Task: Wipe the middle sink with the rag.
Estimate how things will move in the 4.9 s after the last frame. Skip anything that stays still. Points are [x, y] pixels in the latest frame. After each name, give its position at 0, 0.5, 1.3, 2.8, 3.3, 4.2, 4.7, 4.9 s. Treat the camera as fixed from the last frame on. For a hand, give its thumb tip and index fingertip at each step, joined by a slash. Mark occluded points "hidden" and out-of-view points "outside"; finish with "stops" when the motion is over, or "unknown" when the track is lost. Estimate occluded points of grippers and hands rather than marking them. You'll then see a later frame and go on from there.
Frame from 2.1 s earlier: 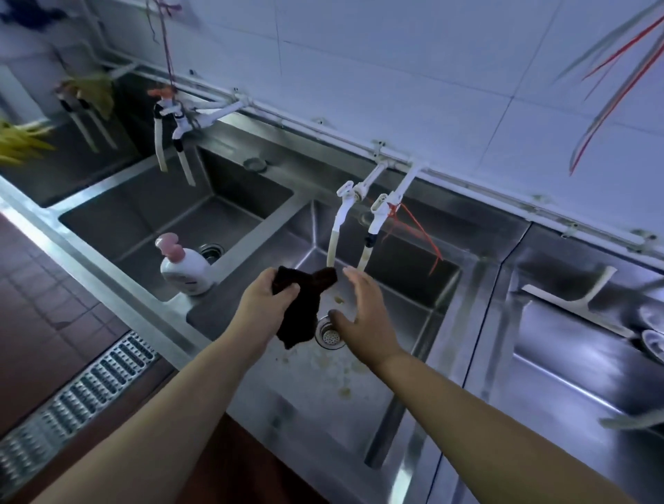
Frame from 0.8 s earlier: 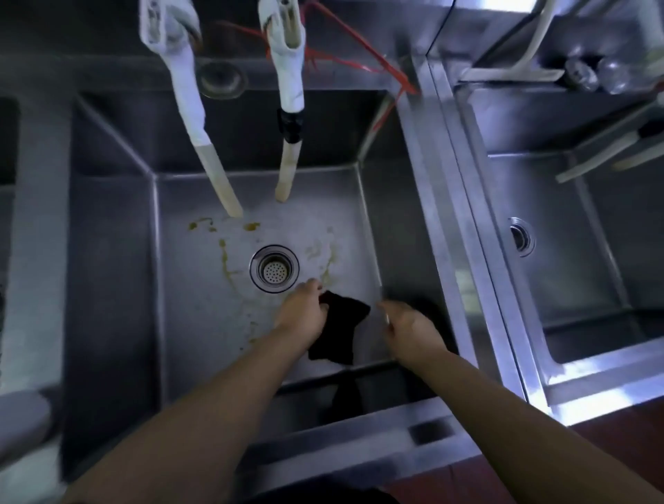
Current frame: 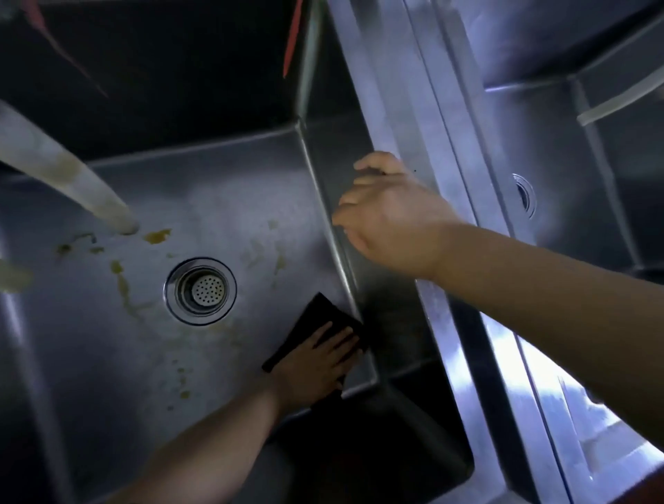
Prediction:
dark brown rag: [316, 345] [296, 256] [285, 305] [186, 190] [52, 230] [166, 214] [57, 275] [90, 351]
left hand: [334, 389]/[348, 355] [322, 273]/[329, 239] [309, 336]/[316, 295] [213, 194]/[199, 154] [85, 217]/[47, 180] [203, 231]/[191, 187] [101, 277]/[68, 240] [140, 349]/[105, 316]
right hand: [364, 218]/[356, 228] [363, 213]/[355, 227] [378, 218]/[370, 228] [264, 288]/[298, 243] stops

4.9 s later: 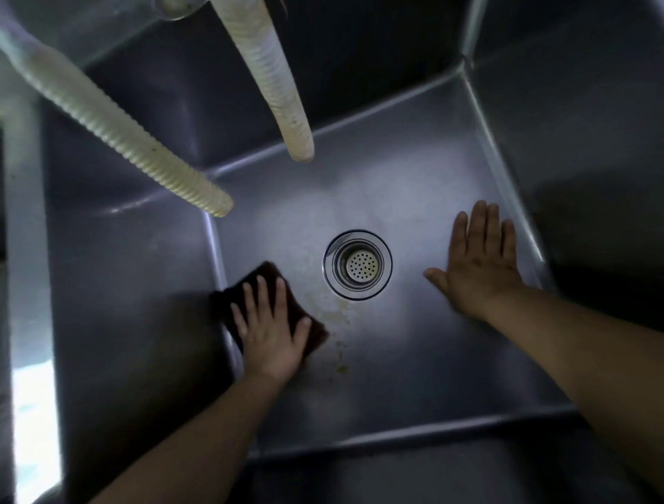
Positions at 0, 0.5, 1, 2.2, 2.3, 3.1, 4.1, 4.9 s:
dark brown rag: [268, 314] [312, 242] [296, 332] [307, 214] [326, 190] [416, 229] [369, 278] [378, 269]
left hand: [305, 318]/[278, 286] [355, 256]/[327, 214] [332, 355]/[308, 309] [340, 211]/[307, 184] [360, 190]/[329, 158] [335, 267]/[292, 224] [327, 268]/[277, 242] [334, 266]/[271, 240]
right hand: [423, 262]/[470, 207] [423, 263]/[469, 208] [420, 266]/[462, 210] [430, 266]/[466, 214] [428, 264]/[467, 213] [412, 238]/[433, 185] [337, 287]/[343, 278] [342, 304]/[343, 264]

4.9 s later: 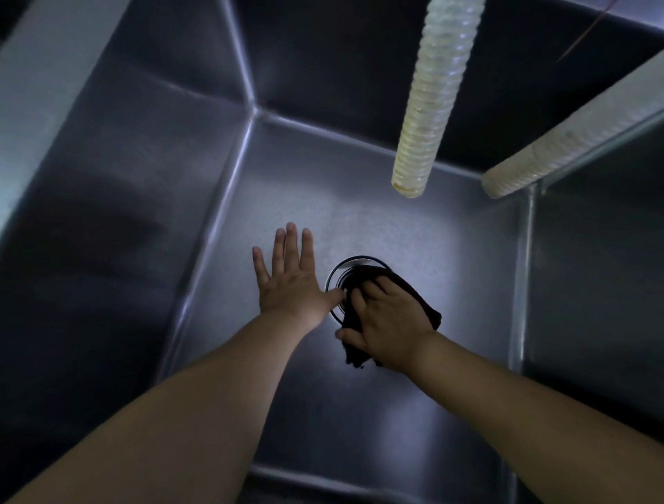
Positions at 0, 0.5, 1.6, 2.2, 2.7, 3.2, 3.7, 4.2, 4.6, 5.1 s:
dark brown rag: [386, 312] [384, 317] [400, 207] [461, 227] [357, 176] [370, 219] [315, 247] [313, 393] [219, 368] [395, 448]
left hand: [343, 285]/[301, 224] [344, 284]/[302, 226] [330, 318]/[301, 228] [311, 347]/[294, 251] [310, 342]/[292, 250] [302, 335]/[295, 270] outside/[180, 430] outside/[121, 450] outside/[104, 503] outside
right hand: [336, 326]/[349, 287] [334, 317]/[338, 287] [370, 203]/[390, 164] [433, 228]/[448, 194] [322, 171]/[354, 141] [338, 235]/[335, 195] [280, 262]/[288, 218] [306, 433]/[270, 405] [181, 413]/[158, 367] [386, 500]/[347, 473]

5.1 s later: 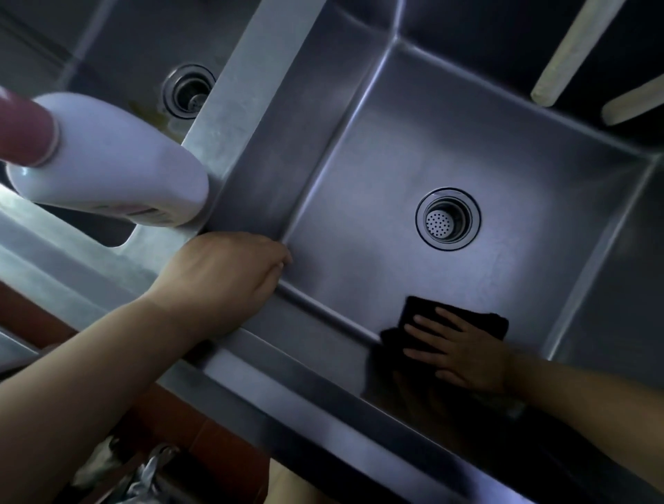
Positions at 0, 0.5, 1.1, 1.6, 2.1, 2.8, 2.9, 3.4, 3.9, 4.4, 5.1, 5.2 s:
dark brown rag: [444, 335] [333, 282] [334, 344] [471, 421] [338, 321] [391, 327] [392, 329] [448, 299] [531, 274] [488, 376] [570, 182] [556, 175]
left hand: [278, 266]/[284, 265] [275, 262]/[276, 270] [276, 264]/[281, 263] [282, 268]/[271, 280] [286, 269]/[275, 275] [397, 323]/[396, 319] [381, 324]/[397, 331] [452, 311]/[490, 293] [536, 291]/[571, 268] [486, 391]/[519, 407] [587, 205]/[610, 161] [575, 195]/[592, 152]
right hand: [428, 363]/[402, 341] [321, 306]/[299, 290] [328, 345]/[295, 318] [429, 382]/[430, 373] [333, 321]/[318, 289] [663, 374]/[630, 348] outside outside outside outside outside outside

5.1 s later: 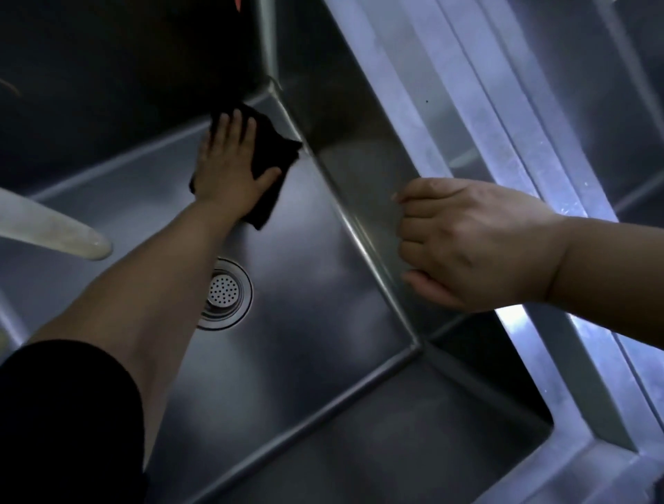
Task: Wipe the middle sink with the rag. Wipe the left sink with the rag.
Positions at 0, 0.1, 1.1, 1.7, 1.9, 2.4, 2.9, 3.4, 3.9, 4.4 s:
dark brown rag: [245, 164] [229, 171] [260, 239] [193, 363] [252, 337] [153, 218] [99, 361] [240, 380] [332, 445] outside
left hand: [274, 168]/[247, 120] [257, 171]/[227, 128] [277, 250]/[266, 203] [219, 364]/[186, 334] [285, 346]/[256, 299] [168, 207]/[125, 169] [148, 341]/[73, 331] [251, 388]/[256, 338] [312, 467]/[300, 403] unknown
right hand: [397, 259]/[427, 253] [399, 258]/[426, 252] [357, 333]/[358, 337] [357, 372]/[354, 364] [369, 380]/[365, 367] [307, 332]/[313, 332] [305, 344]/[313, 343] [374, 367]/[369, 357] [465, 449]/[437, 438] outside

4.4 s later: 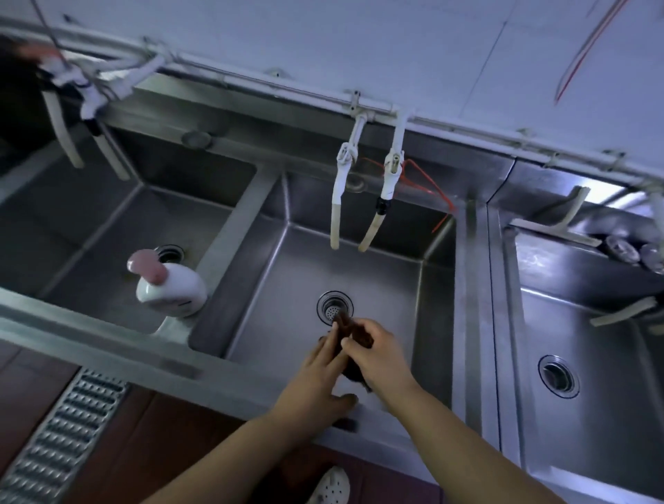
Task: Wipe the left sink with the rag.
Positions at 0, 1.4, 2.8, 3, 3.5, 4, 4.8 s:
dark brown rag: [351, 345] outside [90, 260] [102, 266] [147, 220] [122, 233] [134, 198]
left hand: [352, 389]/[357, 328] outside [28, 175]/[42, 170] [44, 170]/[58, 163] [41, 166]/[55, 172] [40, 166]/[50, 171] [38, 160]/[52, 170]
right hand: [342, 337]/[343, 321] outside [93, 265]/[104, 262] [90, 271]/[115, 259] [131, 225]/[149, 210] [102, 242]/[115, 225] [122, 197]/[132, 183]

